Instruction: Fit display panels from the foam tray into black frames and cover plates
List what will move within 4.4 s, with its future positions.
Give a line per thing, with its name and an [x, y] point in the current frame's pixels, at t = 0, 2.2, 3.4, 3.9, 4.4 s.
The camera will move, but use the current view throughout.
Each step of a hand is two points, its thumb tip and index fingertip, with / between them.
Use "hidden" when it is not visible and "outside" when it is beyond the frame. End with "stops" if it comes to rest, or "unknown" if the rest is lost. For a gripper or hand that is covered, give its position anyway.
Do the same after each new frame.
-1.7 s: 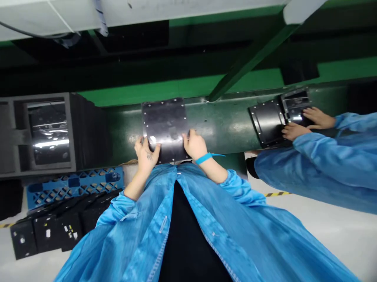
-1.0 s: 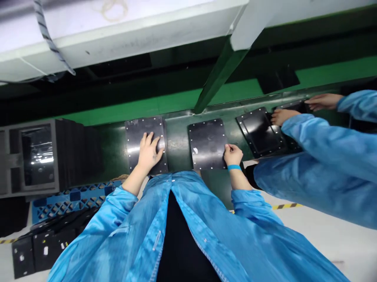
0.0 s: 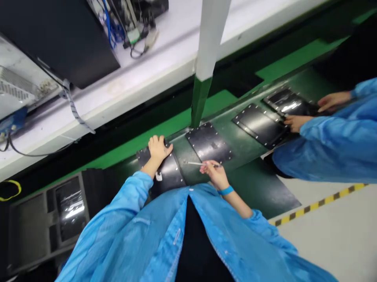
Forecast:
black cover plate with screws: [161, 169] [189, 159] [175, 164] [178, 144] [188, 149]
left hand: [171, 146]/[163, 140] [165, 191]/[154, 186] unknown
right hand: [205, 161]/[202, 164] [197, 163]/[205, 166] [180, 165]/[182, 167] [182, 158]/[183, 158] [200, 164]/[198, 166]

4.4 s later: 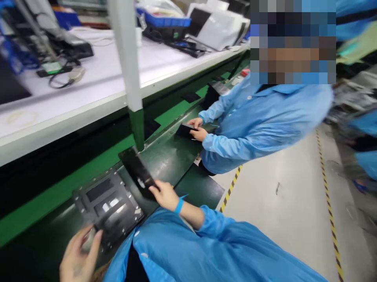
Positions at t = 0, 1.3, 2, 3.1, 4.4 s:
black cover plate with screws: [138, 173] [149, 183] [160, 167] stops
black cover plate with two white labels: hidden [112, 209] [112, 209] [112, 209] [141, 193]
left hand: [106, 221]/[102, 219] [128, 213]/[124, 206] [128, 209]/[123, 205] [122, 176]/[112, 174] [106, 230]/[98, 226]
right hand: [151, 185]/[151, 188] [158, 172]/[161, 176] [166, 160]/[160, 163] [146, 178]/[144, 184] [140, 200]/[143, 204]

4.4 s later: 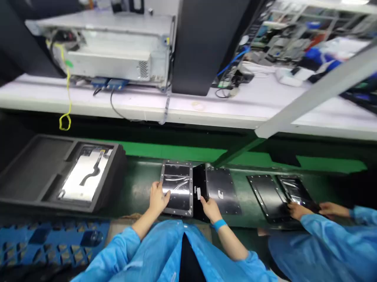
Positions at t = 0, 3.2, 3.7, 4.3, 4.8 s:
black cover plate with two white labels: [200, 192] [240, 188] [179, 185] [224, 194] [229, 186]
display panel: [177, 188] [48, 158] stops
left hand: [167, 191]/[163, 183] [160, 196]/[153, 175] [168, 192]/[162, 183] [194, 202]/[191, 185] [194, 184]/[189, 174]
right hand: [199, 196]/[198, 201] [243, 216]/[246, 217] [191, 194]/[195, 191] [246, 200]/[242, 202] [247, 200]/[235, 194]

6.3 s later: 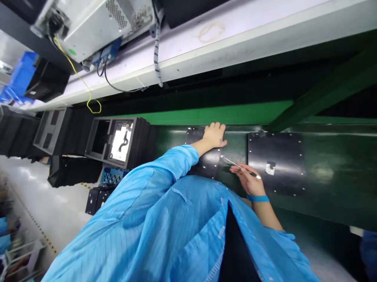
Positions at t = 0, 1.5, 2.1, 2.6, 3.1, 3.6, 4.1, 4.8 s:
black cover plate with screws: [203, 152] [200, 154] [227, 168] [221, 156] [219, 158] [218, 169] [208, 163] [199, 157]
display panel: hidden hidden [200, 158] [201, 153] [125, 133] [102, 144] [102, 137] [102, 137]
left hand: [225, 142]/[221, 129] [230, 145]/[226, 130] [184, 163]/[184, 154] [194, 153]/[191, 148] [119, 145]/[119, 140] [102, 141]/[99, 140] [144, 149]/[144, 143] [184, 157]/[184, 149]
right hand: [240, 168]/[236, 165] [229, 168]/[224, 166] [238, 173]/[239, 181] [225, 164]/[223, 166] [222, 162]/[224, 164] [220, 166]/[227, 170] [218, 173]/[228, 177] [208, 170]/[218, 166]

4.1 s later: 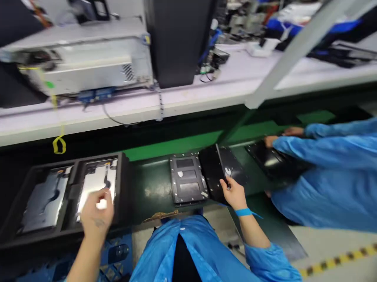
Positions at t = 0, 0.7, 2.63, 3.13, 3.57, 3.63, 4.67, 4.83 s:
black cover plate with screws: [214, 173] [195, 177] [198, 170] [199, 167] [236, 168] [238, 167] [265, 160] [265, 160]
left hand: [144, 183]/[140, 177] [179, 184]/[174, 177] unknown
right hand: [222, 180]/[225, 184] [205, 187]/[208, 182] [201, 189]/[201, 177] [203, 177]/[204, 169] [244, 169]/[245, 170] [248, 168]/[249, 168] [226, 175]/[217, 179] [224, 172]/[216, 177]

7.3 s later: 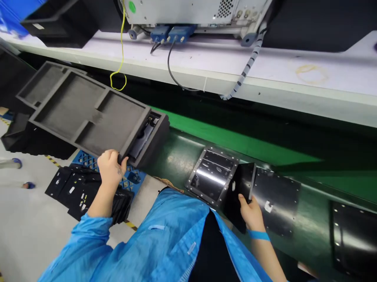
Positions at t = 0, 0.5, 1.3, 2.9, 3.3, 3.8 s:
black cover plate with screws: [240, 194] [241, 187] [239, 177] [240, 196] [282, 206] [217, 171]
display panel: [212, 175] [212, 175] [212, 170] [140, 134] [139, 123] [139, 123]
gray foam tray: [91, 115] [121, 124] [126, 126] stops
left hand: [127, 156]/[119, 156] [144, 158]/[136, 156] [205, 167]/[201, 164] [146, 145]/[144, 138] [226, 200]/[219, 187] [203, 169]/[199, 161]
right hand: [239, 194]/[241, 194] [239, 189]/[240, 190] [236, 177]/[236, 176] [227, 186]/[233, 180] [285, 214]/[286, 215] [226, 180]/[230, 181]

